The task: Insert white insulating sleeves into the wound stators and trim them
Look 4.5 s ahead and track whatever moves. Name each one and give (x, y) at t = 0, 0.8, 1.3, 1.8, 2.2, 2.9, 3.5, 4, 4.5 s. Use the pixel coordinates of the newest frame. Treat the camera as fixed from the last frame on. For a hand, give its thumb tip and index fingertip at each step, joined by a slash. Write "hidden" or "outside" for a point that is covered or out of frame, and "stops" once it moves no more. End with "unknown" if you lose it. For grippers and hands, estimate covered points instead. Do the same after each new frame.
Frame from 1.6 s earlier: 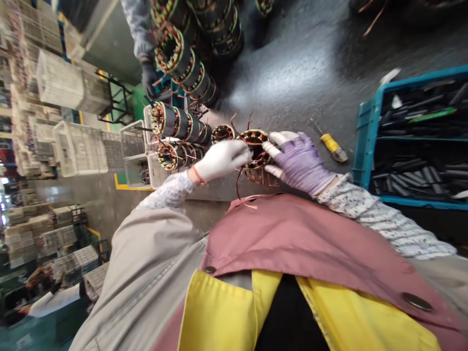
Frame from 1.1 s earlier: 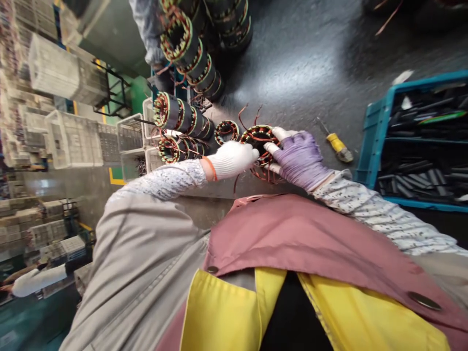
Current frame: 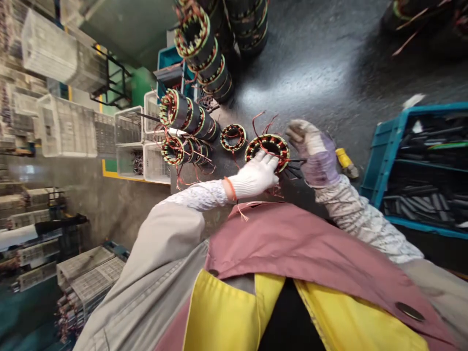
wound stator with red leads: (267, 155) (229, 133) (225, 131) stops
left hand: (271, 177)/(268, 173) (242, 142)/(239, 140) (269, 155)/(282, 133) (282, 160)/(278, 161) (270, 166)/(271, 165) (272, 149)/(269, 157) (282, 161)/(281, 160) (284, 188)/(281, 186) (285, 176)/(287, 173)
right hand: (306, 133)/(290, 122) (292, 150)/(295, 145) (297, 145)/(291, 134) (267, 172)/(269, 151) (266, 174)/(268, 156) (269, 174)/(269, 161) (311, 121)/(295, 130) (281, 114)/(273, 128) (301, 124)/(299, 113)

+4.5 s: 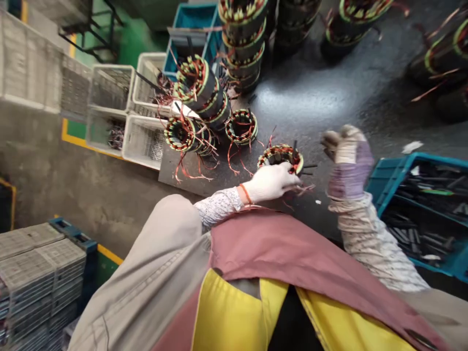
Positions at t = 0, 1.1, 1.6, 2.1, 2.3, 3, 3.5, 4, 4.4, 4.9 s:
wound stator with red leads: (280, 164) (240, 116) (240, 116) (240, 116) (240, 116) (240, 116) (240, 116) (240, 116) hidden hidden
wound stator with red leads: hidden (276, 172) (282, 184) (277, 178) (273, 175) (279, 177) (282, 176) (286, 153) (241, 104) (231, 107)
left hand: (291, 185)/(291, 182) (273, 165)/(273, 165) (284, 174)/(283, 173) (278, 181)/(272, 178) (268, 190)/(265, 185) (275, 172)/(273, 172) (282, 175)/(280, 176) (245, 182)/(248, 185) (242, 182)/(244, 185) (285, 177)/(289, 176)
right hand: (325, 139)/(321, 126) (280, 171)/(277, 168) (291, 179)/(286, 171) (272, 189)/(274, 174) (269, 192)/(271, 177) (330, 164)/(308, 156) (298, 171)/(295, 153) (279, 167)/(279, 159) (236, 135)/(238, 122) (284, 189)/(289, 179)

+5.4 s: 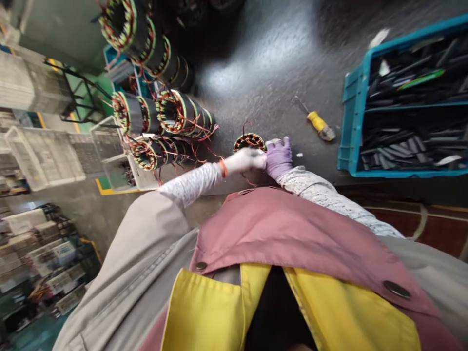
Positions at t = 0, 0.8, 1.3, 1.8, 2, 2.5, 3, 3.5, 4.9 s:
wound stator with red leads: (250, 149) (248, 145) (249, 143) (251, 145) (246, 147) (240, 137) (162, 115) (147, 119) (147, 119)
left hand: (262, 156)/(258, 159) (250, 160)/(250, 155) (257, 145)/(255, 142) (261, 140)/(265, 138) (256, 138)/(257, 137) (228, 173)/(231, 175) (229, 173)/(233, 173) (255, 158)/(255, 160) outside
right hand: (253, 157)/(257, 152) (254, 160)/(257, 153) (259, 158)/(262, 155) (260, 114)/(256, 117) (262, 119)/(258, 116) (243, 142)/(245, 136) (181, 136)/(186, 122) (290, 147)/(291, 141) outside

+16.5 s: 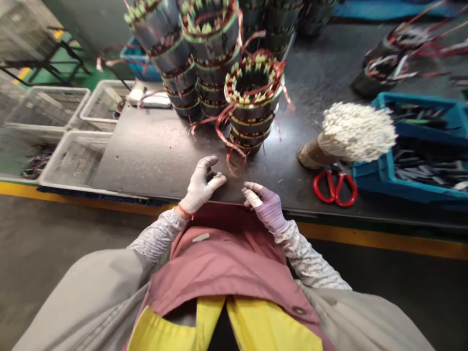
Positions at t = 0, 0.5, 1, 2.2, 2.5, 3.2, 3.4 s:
wound stator with red leads: (253, 86) (253, 86) (253, 86) (253, 176) (256, 169) (252, 167) (257, 168)
white insulating sleeve: hidden hidden hidden hidden hidden (288, 204) (277, 205)
left hand: (224, 172)/(216, 156) (240, 233)/(244, 212) (240, 91)/(246, 61) (247, 193)/(250, 188) (251, 189)/(260, 179) (283, 185)/(291, 168) (251, 193)/(259, 176)
right hand: (242, 187)/(241, 179) (248, 213)/(244, 211) (260, 223)/(263, 221) unknown

